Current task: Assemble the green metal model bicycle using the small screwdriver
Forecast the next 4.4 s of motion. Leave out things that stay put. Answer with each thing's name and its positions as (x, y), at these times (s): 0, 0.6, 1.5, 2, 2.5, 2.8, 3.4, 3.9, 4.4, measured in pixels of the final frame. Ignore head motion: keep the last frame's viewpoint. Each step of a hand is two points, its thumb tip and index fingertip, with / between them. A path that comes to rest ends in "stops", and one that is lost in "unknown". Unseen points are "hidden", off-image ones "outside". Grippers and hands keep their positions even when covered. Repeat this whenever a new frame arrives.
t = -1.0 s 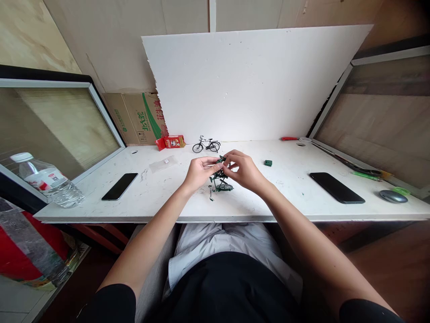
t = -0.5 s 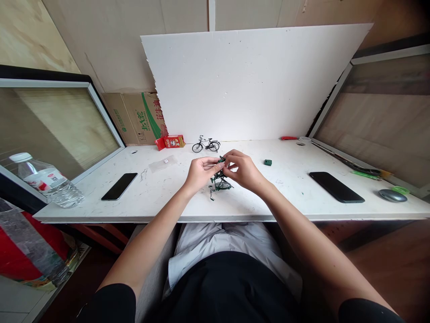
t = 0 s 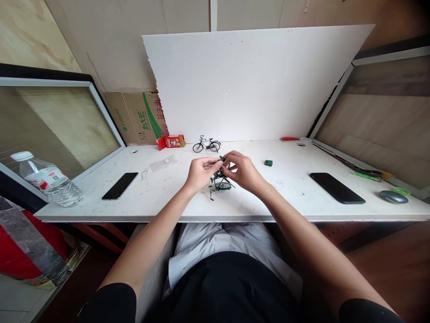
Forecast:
right hand: (223, 167)/(224, 171) (223, 164)/(222, 166) (223, 168)/(223, 168) (225, 167)/(224, 169) (224, 166)/(224, 169) (223, 166)/(224, 169) (230, 151)/(223, 163) (223, 161)/(225, 155) (223, 162)/(223, 160)

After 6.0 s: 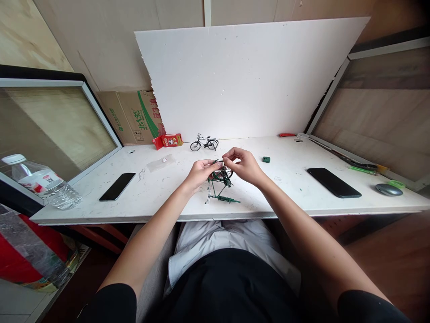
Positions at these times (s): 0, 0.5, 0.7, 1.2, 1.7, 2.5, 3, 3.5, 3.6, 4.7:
green metal model bicycle: (220, 183) (219, 184) (219, 183) (200, 171) (171, 163) (171, 163) (192, 170) (205, 179) stops
left hand: (224, 163)/(223, 164) (223, 163)/(223, 164) (223, 163)/(223, 164) (202, 149)/(201, 151) (173, 145)/(169, 148) (171, 145)/(169, 147) (195, 150)/(194, 153) (212, 159)/(212, 162) stops
right hand: (224, 159)/(224, 160) (223, 158)/(224, 161) (223, 158)/(224, 161) (223, 163)/(221, 166) (211, 166)/(208, 167) (200, 166)/(201, 166) (204, 153)/(204, 154) (214, 160)/(212, 161) stops

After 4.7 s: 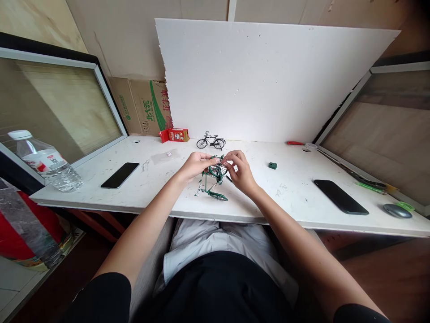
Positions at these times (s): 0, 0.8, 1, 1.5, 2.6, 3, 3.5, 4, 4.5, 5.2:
green metal model bicycle: (212, 180) (212, 182) (212, 182) (212, 184) (212, 186) (212, 186) (213, 187) (210, 183) (223, 185) (224, 185)
small black screwdriver: (229, 179) (229, 179) (229, 179) (229, 179) hidden hidden hidden (229, 179) (235, 167) (239, 160)
right hand: (225, 162)/(222, 164) (225, 165)/(220, 166) (225, 166)/(220, 165) (225, 167)/(220, 167) (224, 172)/(220, 172) (224, 172)/(220, 173) (224, 171)/(221, 172) (227, 173)/(229, 177) (234, 168)/(233, 167) (236, 160)/(236, 160)

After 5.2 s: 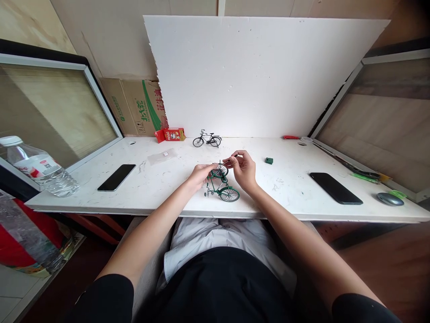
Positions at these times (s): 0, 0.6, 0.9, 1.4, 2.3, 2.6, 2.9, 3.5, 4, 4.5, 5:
green metal model bicycle: (221, 182) (221, 184) (221, 184) (222, 184) (214, 166) (212, 163) stops
small black screwdriver: (234, 156) (234, 157) (233, 157) (231, 159) (229, 156) (228, 155) (224, 154) stops
left hand: (221, 164)/(220, 166) (222, 166)/(221, 167) (222, 166)/(221, 167) (221, 163)/(220, 166) (218, 150)/(212, 150) (217, 149)/(211, 148) (213, 148)/(209, 147) (215, 152)/(211, 150) stops
right hand: (231, 157)/(232, 157) (230, 157)/(230, 157) (229, 158)/(229, 158) (229, 159)/(225, 160) (230, 155)/(241, 166) (230, 156)/(231, 161) (226, 159)/(225, 161) (229, 152)/(230, 172) (226, 158)/(225, 167) (228, 150)/(228, 168) (225, 156)/(221, 171)

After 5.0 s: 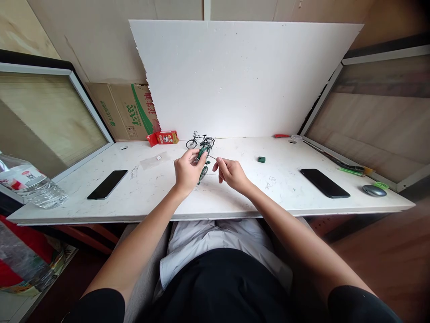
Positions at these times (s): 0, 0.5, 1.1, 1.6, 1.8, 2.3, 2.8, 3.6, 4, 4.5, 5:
green metal model bicycle: (203, 163) (203, 161) (203, 163) (202, 162) (202, 161) (210, 161) (214, 156) (216, 155) (201, 153) (194, 152) (195, 150)
small black screwdriver: (216, 159) (216, 160) (216, 158) (217, 159) (223, 154) (230, 151) (224, 162) (221, 166) (217, 168) (216, 170) (215, 166)
left hand: (207, 153)/(203, 152) (205, 154)/(202, 152) (207, 154)/(203, 154) (206, 154)/(202, 153) (205, 153)/(200, 151) (209, 155)/(208, 151) (200, 150)/(197, 147) (204, 159)/(205, 155) (190, 150)/(190, 151) (188, 152)/(186, 151) (193, 155)/(189, 150)
right hand: (217, 157)/(214, 172) (219, 153)/(222, 170) (218, 157)/(218, 169) (217, 153)/(219, 168) (224, 148)/(226, 164) (217, 160)/(229, 163) (224, 163)/(227, 169) (222, 167)/(218, 170) (219, 176)/(216, 173) (217, 177)/(216, 175) (218, 174)/(215, 171)

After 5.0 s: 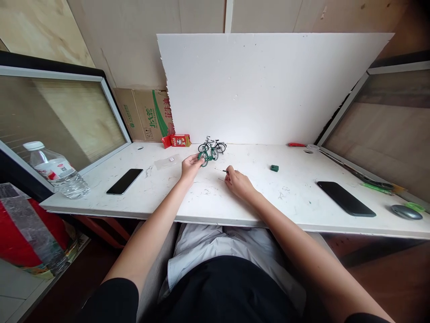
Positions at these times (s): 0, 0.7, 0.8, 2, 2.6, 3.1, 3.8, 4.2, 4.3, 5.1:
green metal model bicycle: (208, 154) (220, 162) (220, 165) (222, 163) (225, 165) (225, 167) stops
small black screwdriver: (226, 171) (237, 161) (237, 161) hidden hidden hidden hidden hidden hidden hidden
left hand: (206, 159)/(202, 154) (215, 160)/(214, 157) (215, 160)/(213, 158) (217, 163)/(213, 158) (218, 166)/(218, 160) (221, 168)/(222, 162) (226, 172)/(227, 164) stops
right hand: (229, 180)/(227, 176) (234, 170)/(237, 168) (233, 172)/(236, 170) (230, 174)/(232, 170) (227, 179)/(227, 175) (229, 173)/(235, 170) (232, 168)/(241, 169) (228, 170)/(240, 171) stops

